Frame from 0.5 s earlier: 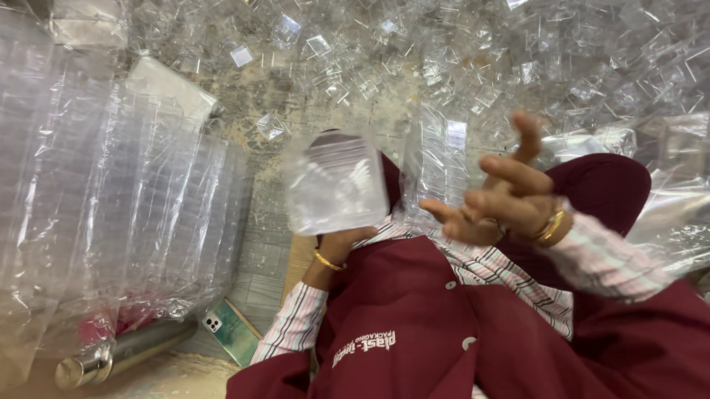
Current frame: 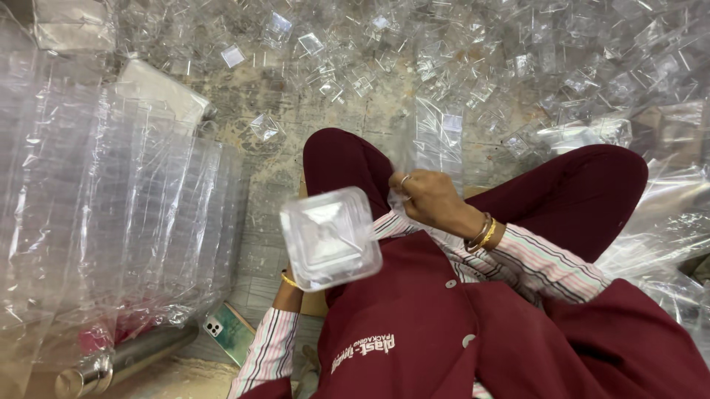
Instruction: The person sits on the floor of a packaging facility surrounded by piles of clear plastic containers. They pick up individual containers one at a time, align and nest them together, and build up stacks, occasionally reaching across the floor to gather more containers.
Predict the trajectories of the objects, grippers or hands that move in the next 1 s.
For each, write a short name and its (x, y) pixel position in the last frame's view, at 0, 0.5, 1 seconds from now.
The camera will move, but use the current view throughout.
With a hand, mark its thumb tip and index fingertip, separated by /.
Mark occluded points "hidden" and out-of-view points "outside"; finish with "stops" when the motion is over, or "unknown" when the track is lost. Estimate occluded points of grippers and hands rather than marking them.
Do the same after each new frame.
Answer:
clear plastic sleeve bag: (433, 150) (397, 204) (380, 195)
left hand: (326, 233)/(324, 211) (335, 295)/(321, 245) (314, 298)/(299, 256)
right hand: (404, 190)/(395, 183) (357, 154)/(359, 152) (316, 146)/(322, 147)

